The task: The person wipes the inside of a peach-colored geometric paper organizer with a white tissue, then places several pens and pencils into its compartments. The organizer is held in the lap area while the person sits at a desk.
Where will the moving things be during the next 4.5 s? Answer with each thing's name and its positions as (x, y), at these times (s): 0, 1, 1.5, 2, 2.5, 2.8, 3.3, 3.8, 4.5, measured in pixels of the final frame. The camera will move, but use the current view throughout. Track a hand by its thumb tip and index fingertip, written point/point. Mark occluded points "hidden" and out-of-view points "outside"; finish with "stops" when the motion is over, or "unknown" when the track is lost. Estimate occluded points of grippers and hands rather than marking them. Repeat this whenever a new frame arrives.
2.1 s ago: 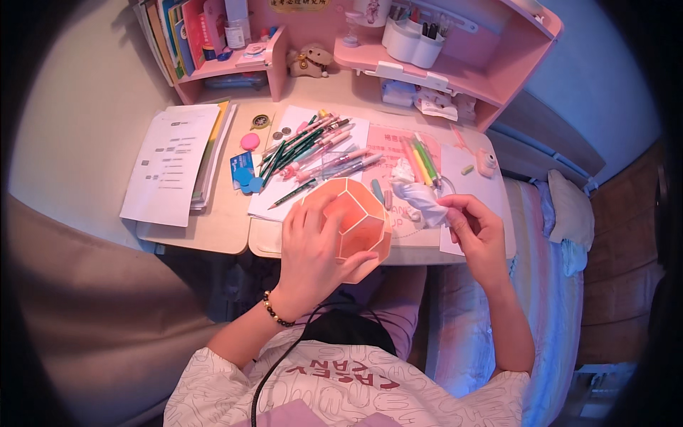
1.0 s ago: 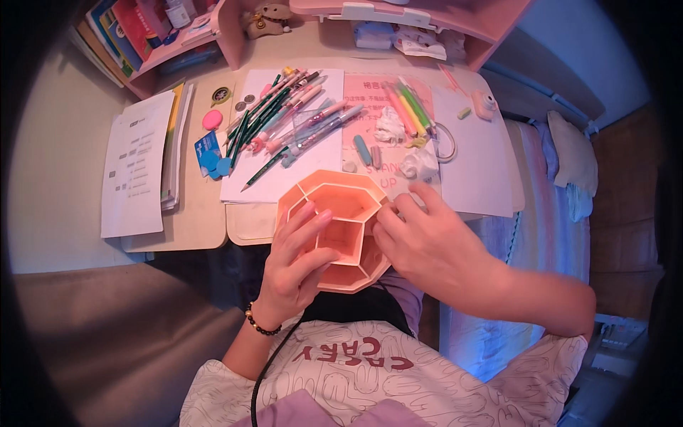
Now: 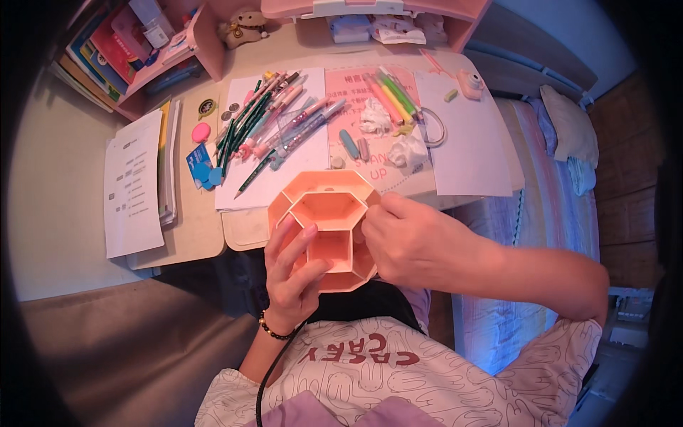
white wiping tissue: hidden hidden hidden hidden (392, 236) (406, 230) (331, 254) (331, 250) hidden
light pink pencil: hidden hidden hidden hidden (436, 235) (477, 223) hidden hidden hidden
left hand: (323, 263)/(324, 262) (322, 252)/(322, 250) (332, 267)/(333, 263) (333, 265)/(334, 262) (342, 268)/(329, 251) (350, 274)/(304, 244) (355, 271)/(306, 240) (347, 264)/(310, 235) (350, 267)/(310, 240)
right hand: (400, 246)/(397, 234) (386, 245)/(391, 244) (401, 252)/(398, 246) (392, 253)/(386, 248) (449, 235)/(439, 229) (487, 229)/(476, 220) (373, 262)/(363, 247) (376, 261)/(370, 252) (378, 264)/(372, 253)

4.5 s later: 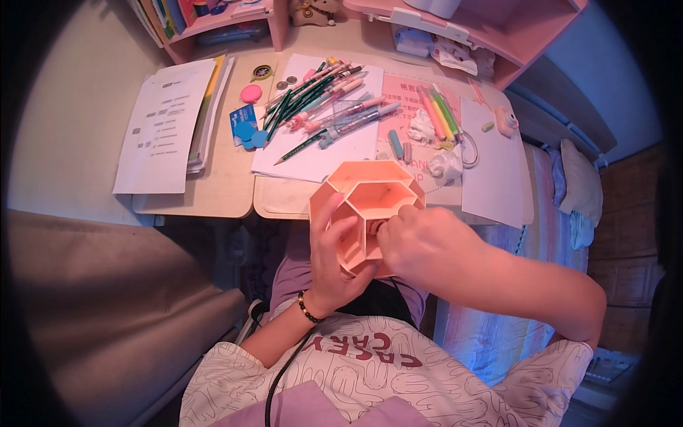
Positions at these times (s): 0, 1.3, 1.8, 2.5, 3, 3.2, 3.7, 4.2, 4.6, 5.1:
left hand: (377, 257)/(354, 219) (377, 254)/(350, 220) (377, 251)/(350, 212) (377, 252)/(348, 212) (379, 251)/(349, 212) (382, 252)/(345, 212) (378, 249)/(341, 206) (381, 243)/(335, 196) (379, 244)/(339, 198) (375, 248)/(341, 201)
right hand: (412, 256)/(410, 244) (413, 259)/(415, 250) (409, 245)/(403, 225) (414, 255)/(414, 243) (418, 250)/(415, 237) (416, 257)/(417, 250) (413, 242)/(411, 230) (407, 244)/(406, 234) (405, 246)/(406, 237) (421, 240)/(412, 224)

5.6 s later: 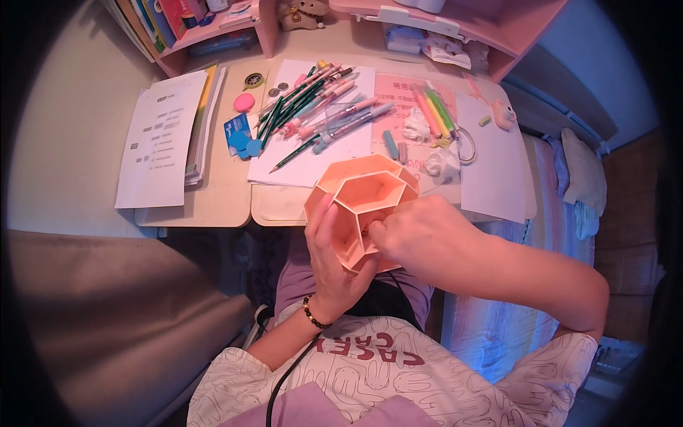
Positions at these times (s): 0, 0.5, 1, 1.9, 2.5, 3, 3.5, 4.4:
white wiping tissue: hidden hidden hidden hidden hidden (377, 232) (384, 228) (397, 221)
right hand: (399, 248)/(399, 239) (407, 240)/(407, 234) (388, 246)/(398, 239) (398, 245)/(401, 234) (399, 249)/(404, 238) (411, 249)/(414, 239) (393, 241)/(405, 237) (482, 203)/(470, 208)

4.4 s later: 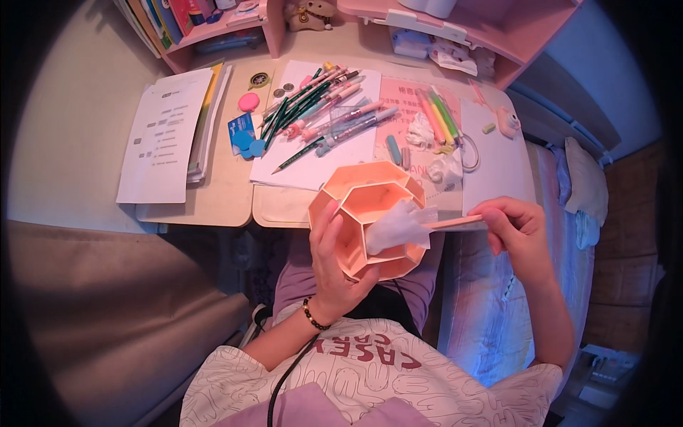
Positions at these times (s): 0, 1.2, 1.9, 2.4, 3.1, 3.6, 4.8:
peach geometric organizer: (367, 221) (373, 218) (406, 232) (365, 142) (358, 112) (326, 149) (326, 214)
white wiping tissue: (397, 226) (462, 132) (469, 155) stops
light pink pencil: (455, 222) (495, 166) (494, 184) stops
bunch of blue and pink character pens: (356, 124) (356, 124) (356, 124) hidden hidden hidden (344, 134)
left hand: (378, 262)/(339, 216) (372, 242)/(355, 175) (380, 269)/(397, 213) (320, 168)/(347, 159) (324, 154)/(351, 144) (268, 143)/(259, 112) (307, 235)/(300, 182)
right hand: (483, 211)/(471, 215) (511, 175)/(494, 176) (495, 205)/(508, 179) (503, 193)/(532, 167) (439, 225)/(447, 191) (445, 232)/(450, 203) (379, 129)/(367, 117)

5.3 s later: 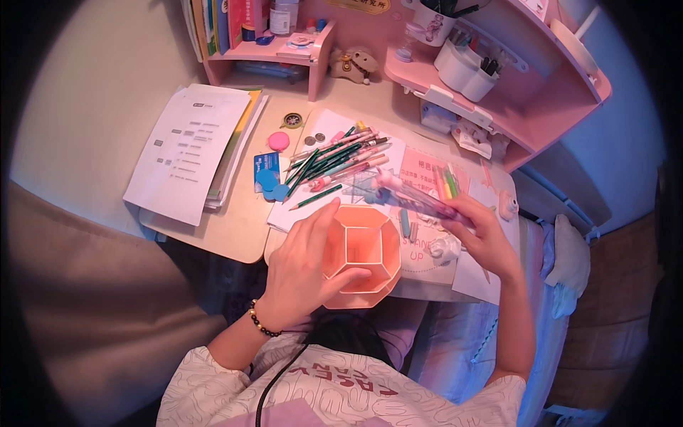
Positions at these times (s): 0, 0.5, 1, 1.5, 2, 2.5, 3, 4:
bunch of blue and pink character pens: (411, 195) (402, 253) (366, 247) (380, 225) (380, 225) (377, 218) (366, 187) (421, 192)
pink pen with round charm topper: (348, 173) (348, 173) (348, 173) (357, 170) (444, 231) (475, 233) (410, 231) (433, 200)
left hand: (362, 274)/(337, 203) (348, 295)/(312, 217) (329, 261)/(313, 220) (330, 181)/(326, 177) (362, 264)/(359, 229) (381, 231)/(386, 217) (375, 212)/(371, 174) (367, 264)/(367, 244)
right hand: (448, 224)/(441, 205) (463, 270)/(445, 246) (388, 246)/(382, 233) (452, 190)/(445, 178) (445, 238)/(429, 218) (471, 235)/(446, 232) (387, 249)/(383, 233) (420, 235)/(409, 202)

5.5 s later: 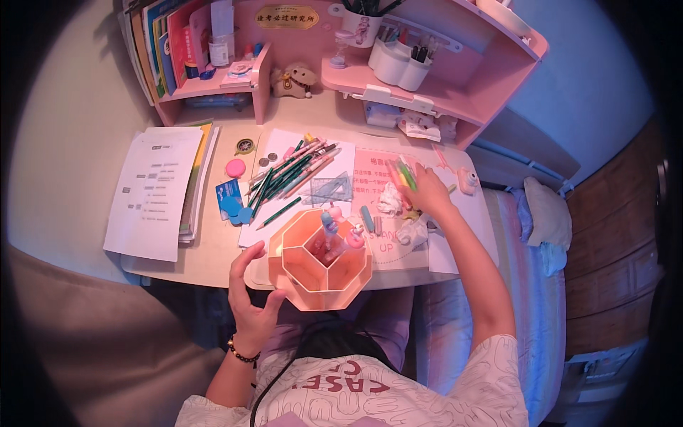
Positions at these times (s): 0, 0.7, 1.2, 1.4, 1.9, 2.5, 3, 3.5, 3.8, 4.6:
bunch of colorful highlighters: (403, 178) (402, 183) (429, 229) (406, 258) (400, 203) (352, 220) (359, 232) (360, 240) stops
slim pale pink pen: hidden hidden (422, 181) (422, 181) (422, 181) (422, 181) (422, 181) (422, 181) (418, 180) (386, 254)
left hand: (292, 291)/(255, 247) (287, 302)/(256, 264) (320, 304)/(269, 256) (337, 301)/(290, 248) (313, 298)/(285, 239) unknown
right hand: (402, 190)/(416, 170) (393, 178)/(409, 168) (420, 218)/(420, 222) (391, 251)/(393, 247) (391, 195)/(382, 195) (336, 238)/(334, 208) (343, 245)/(339, 222) (365, 229)/(368, 207) (420, 181)/(427, 174) (370, 265)/(371, 245)

